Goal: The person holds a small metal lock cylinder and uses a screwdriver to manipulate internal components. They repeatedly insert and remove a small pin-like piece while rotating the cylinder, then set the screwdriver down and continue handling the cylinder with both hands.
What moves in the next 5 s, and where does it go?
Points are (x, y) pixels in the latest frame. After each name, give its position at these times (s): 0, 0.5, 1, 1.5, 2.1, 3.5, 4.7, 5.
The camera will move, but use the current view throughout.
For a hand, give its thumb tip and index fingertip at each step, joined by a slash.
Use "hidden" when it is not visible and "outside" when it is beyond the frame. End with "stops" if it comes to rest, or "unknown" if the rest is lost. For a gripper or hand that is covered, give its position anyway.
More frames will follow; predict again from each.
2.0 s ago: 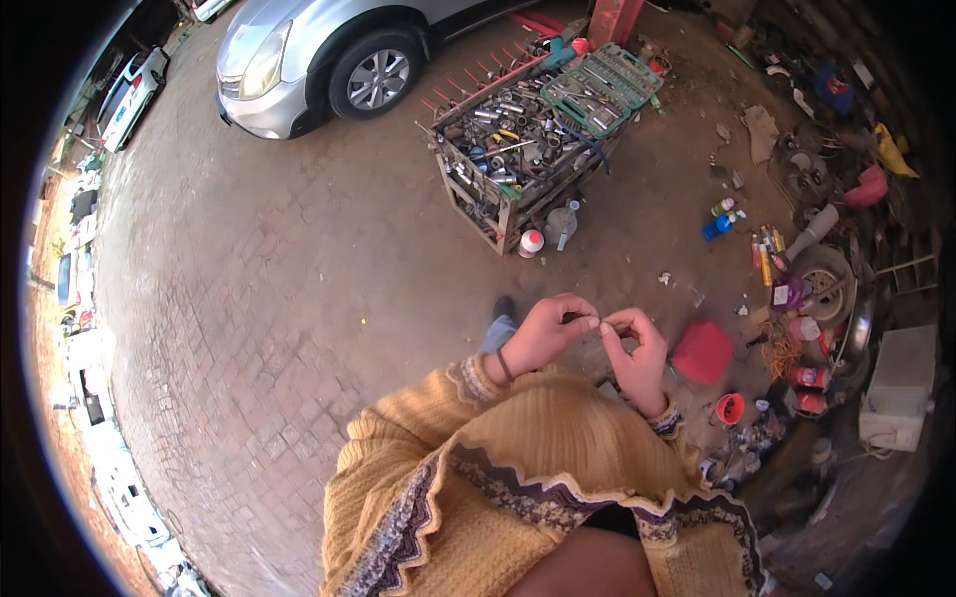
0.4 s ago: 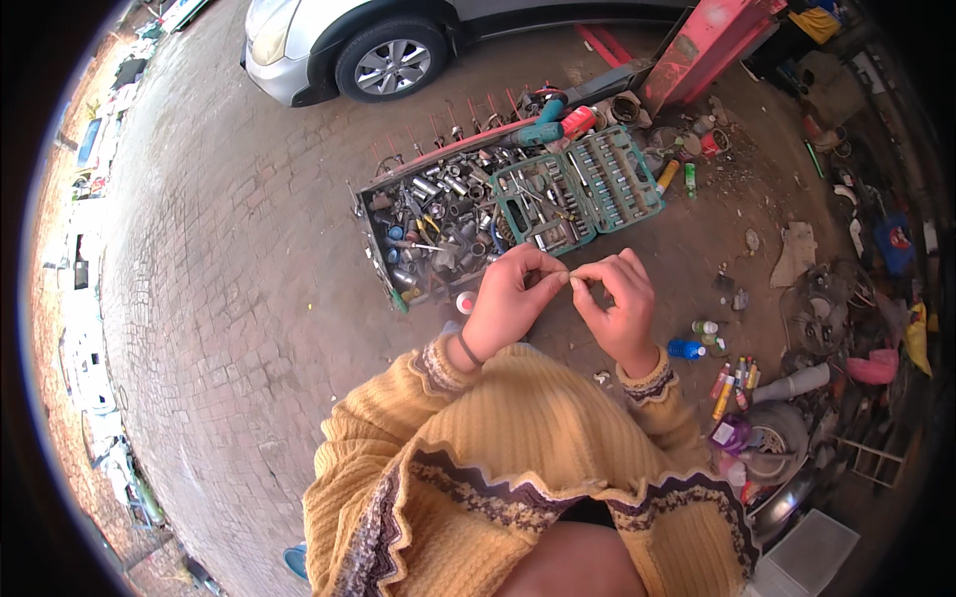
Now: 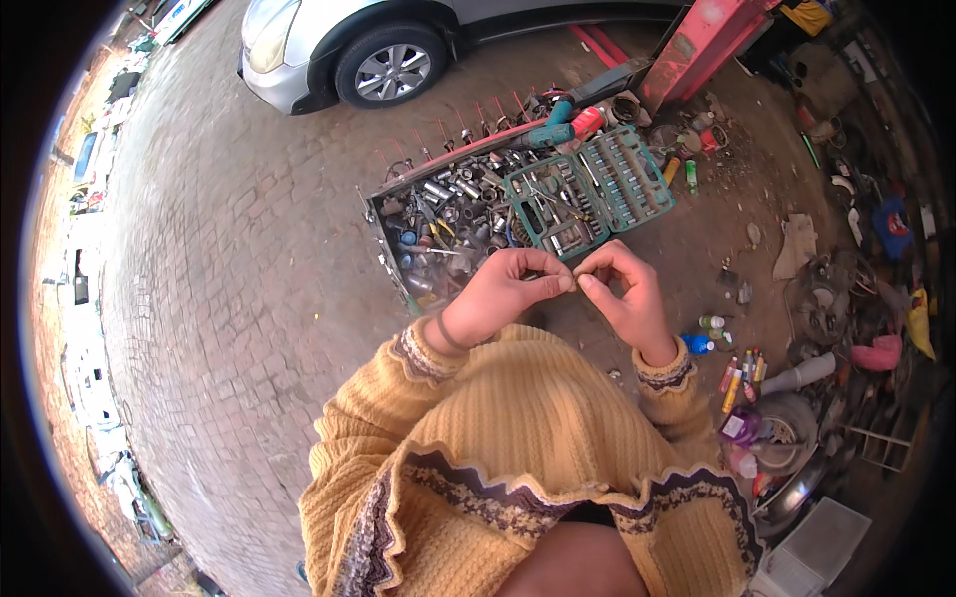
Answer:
small metal lock cylinder: hidden hidden hidden hidden hidden (506, 265) (511, 266) (543, 254)
left hand: (566, 286)/(568, 289) (541, 281)/(550, 286) (530, 270)/(538, 276) (522, 246)/(526, 243) (506, 224)/(508, 212) (494, 281)/(498, 273) (518, 270)/(506, 251) (548, 258)/(547, 242)
right hand: (581, 279)/(584, 270) (571, 285)/(558, 270) (554, 267)/(548, 260) (547, 242)/(551, 238) (531, 219)/(517, 225) (514, 275)/(502, 282) (574, 214)/(573, 212) (557, 209)/(559, 198)

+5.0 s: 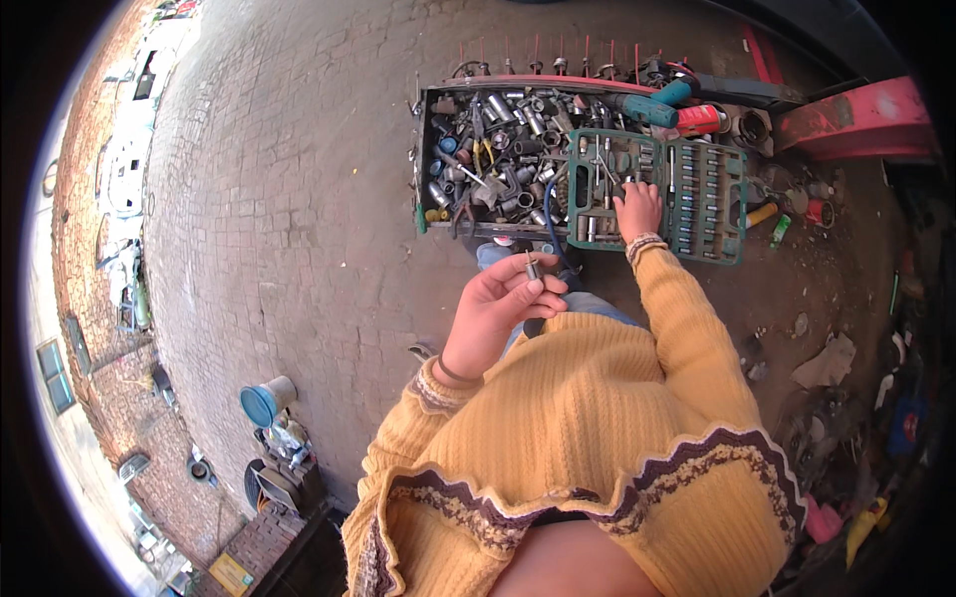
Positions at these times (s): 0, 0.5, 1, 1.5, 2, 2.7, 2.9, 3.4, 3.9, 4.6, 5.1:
small metal lock cylinder: (533, 272) (571, 296) (599, 311) (596, 338) (577, 340) (527, 303) (530, 304) (512, 308) (511, 297) (524, 302) (522, 306)
black and yellow screwdriver: hidden (670, 241) (665, 286) (637, 296) (634, 299) (628, 333) (631, 339) (608, 343) (597, 331) (605, 330) (626, 332)
left hand: (533, 281)/(549, 258) (562, 313)/(578, 286) (581, 333)/(584, 299) (594, 353)/(597, 322) (573, 348)/(579, 319) (521, 309)/(518, 277) (511, 307)/(517, 279) (493, 314)/(497, 285) (505, 305)/(494, 278) (531, 305)/(534, 276) (529, 325)/(543, 269)
right hand: (616, 198)/(625, 187) (644, 260)/(639, 237) (618, 307)/(615, 301) (614, 320)/(606, 328) (604, 320)/(593, 321) (620, 341)/(623, 307) (618, 348)/(617, 312) (596, 355)/(593, 326) (584, 342)/(580, 320) (585, 336)/(590, 313) (607, 342)/(604, 317)

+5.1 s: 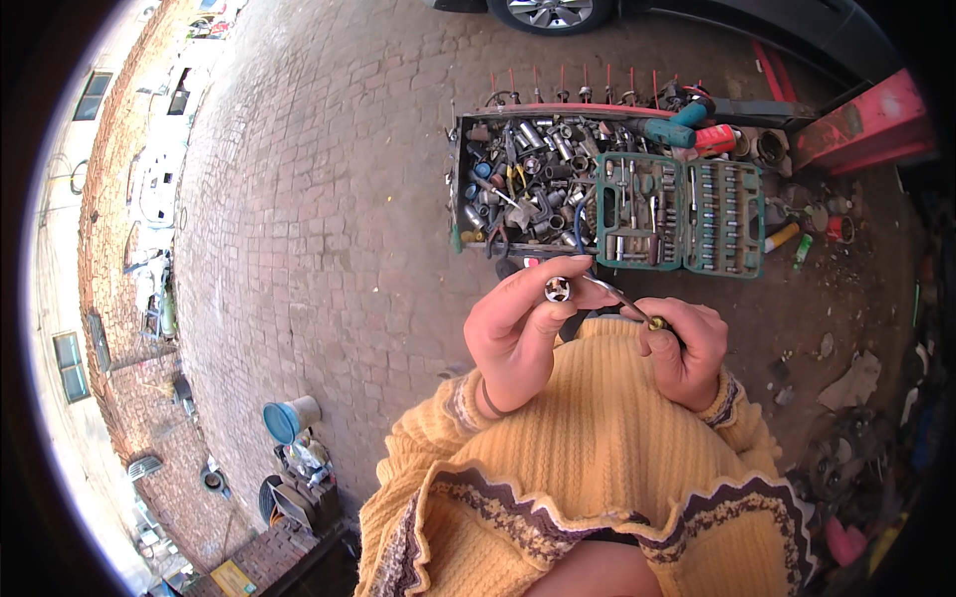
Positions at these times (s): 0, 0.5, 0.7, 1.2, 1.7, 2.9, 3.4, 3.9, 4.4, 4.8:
small metal lock cylinder: (557, 290) (563, 299) (565, 298) (577, 311) (592, 305) (615, 295) (618, 297) (611, 301) (606, 306) (605, 316)
black and yellow screwdriver: (653, 321) (657, 334) (656, 333) (666, 341) (664, 332) (710, 321) (666, 306) (654, 318) (642, 324) (632, 334)
left hand: (564, 303)/(575, 259) (572, 305)/(584, 258) (573, 305)/(587, 258) (588, 320)/(593, 268) (594, 316)/(593, 276) (617, 313)/(609, 283) (620, 316)/(616, 286) (613, 318)/(604, 300) (608, 326)/(601, 298) (609, 334)/(606, 302)
right hand: (636, 330)/(632, 309) (642, 345)/(645, 314) (640, 344)/(643, 312) (647, 350)/(644, 317) (650, 340)/(647, 309) (668, 305)/(666, 283) (637, 300)/(644, 290) (631, 310)/(638, 296) (628, 320)/(635, 309) (615, 333)/(628, 308)

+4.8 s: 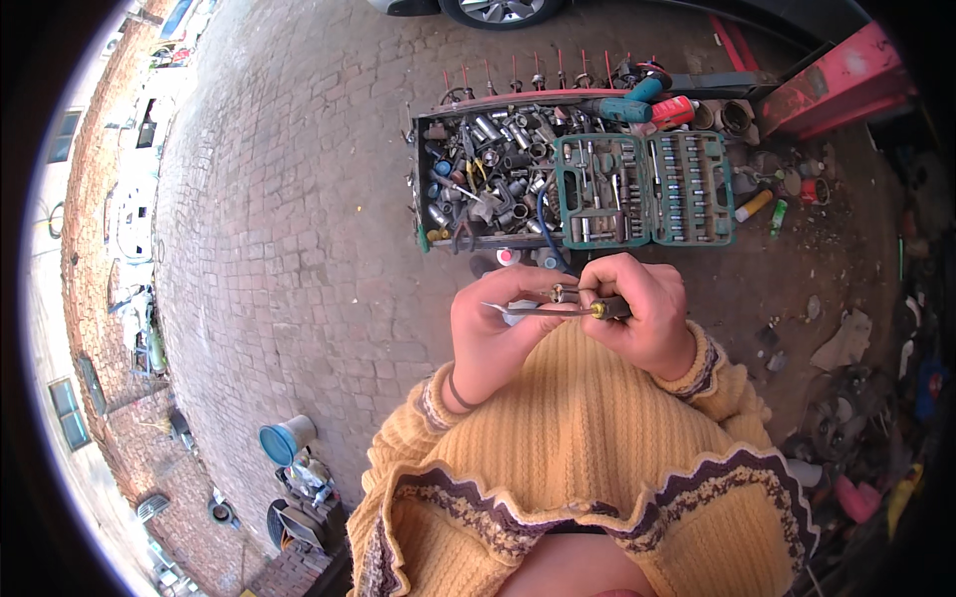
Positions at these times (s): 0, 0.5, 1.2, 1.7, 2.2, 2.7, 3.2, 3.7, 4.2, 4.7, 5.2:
small metal lock cylinder: (565, 294) (570, 298) (576, 277) (546, 264) (555, 266) (559, 271) (561, 265) (559, 265) (570, 272) (576, 274) (537, 248)
black and yellow screwdriver: (595, 309) (611, 313) (630, 246) (653, 199) hidden hidden hidden hidden hidden hidden hidden
thin metal pin: hidden hidden hidden hidden hidden hidden hidden hidden hidden (594, 248) (572, 278)
left hand: (571, 312)/(563, 279) (568, 306)/(569, 275) (580, 292)/(583, 262) (547, 271)/(554, 252) (559, 280)/(560, 248) (563, 286)/(557, 254) (562, 279)/(557, 256) (555, 273)/(559, 260) (575, 283)/(569, 262) (571, 282)/(582, 257) (537, 253)/(532, 245)
right hand: (578, 311)/(586, 283) (586, 308)/(593, 295) (603, 255)/(593, 261) (645, 203)/(649, 191) (626, 227)/(624, 198) (588, 280)/(580, 255) (581, 267)/(588, 255) (578, 269)/(586, 260) (587, 267)/(595, 261) (607, 241)/(612, 237) (590, 284)/(596, 276)

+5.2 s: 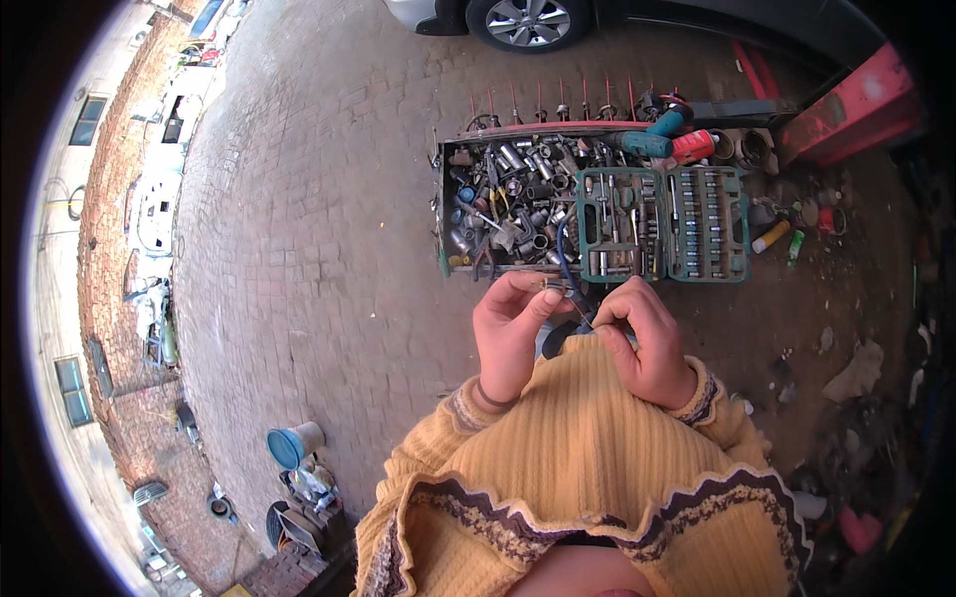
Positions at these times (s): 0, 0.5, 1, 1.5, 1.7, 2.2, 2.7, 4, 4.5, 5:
small metal lock cylinder: (554, 287) (590, 309) (581, 303) (582, 310) (583, 314) (562, 296) (581, 308) (519, 270) (535, 287) (549, 310)
thin metal pin: (586, 318) (614, 297) (597, 290) (594, 306) (595, 309) (590, 313) (588, 328) hidden hidden hidden
left hand: (554, 291)/(550, 283) (589, 324)/(594, 299) (578, 317)/(582, 290) (576, 319)/(579, 297) (575, 320)/(584, 301) (558, 307)/(557, 283) (573, 317)/(574, 298) (509, 276)/(512, 262) (517, 289)/(536, 270) (533, 313)/(547, 297)
right hand: (603, 324)/(608, 317) (629, 285)/(627, 284) (634, 274)/(633, 249) (603, 306)/(606, 298) (603, 308)/(609, 306) (602, 320)/(614, 320) (603, 326)/(615, 325) (632, 234)/(636, 235) (627, 234)/(630, 217) (577, 324)/(572, 300)

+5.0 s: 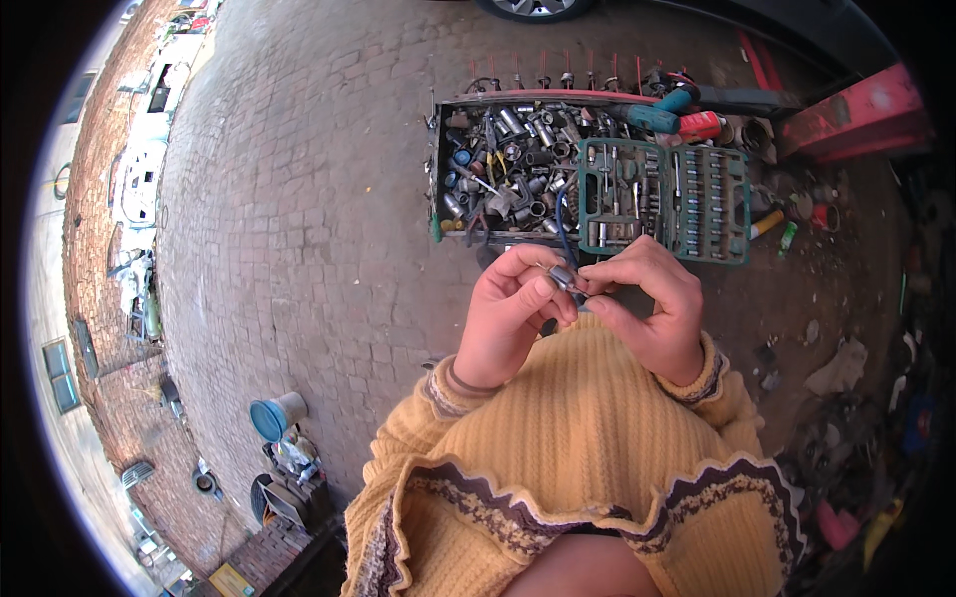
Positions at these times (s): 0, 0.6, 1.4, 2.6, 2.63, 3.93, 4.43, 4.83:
small metal lock cylinder: (560, 278) (574, 328) (577, 333) (579, 310) (579, 310) (565, 293) (552, 292) (540, 316)
left hand: (543, 280)/(558, 263) (578, 344)/(569, 310) (568, 347)/(570, 318) (575, 326)/(565, 292) (575, 325)/(566, 291) (567, 310)/(565, 270) (534, 299)/(544, 280) (527, 329)/(538, 300)
right hand: (589, 294)/(588, 267) (588, 311)/(590, 294) (591, 329)/(590, 309) (601, 309)/(608, 309) (601, 307)/(609, 307) (576, 463)/(485, 471) (513, 463)/(453, 464) (560, 392)/(552, 370)

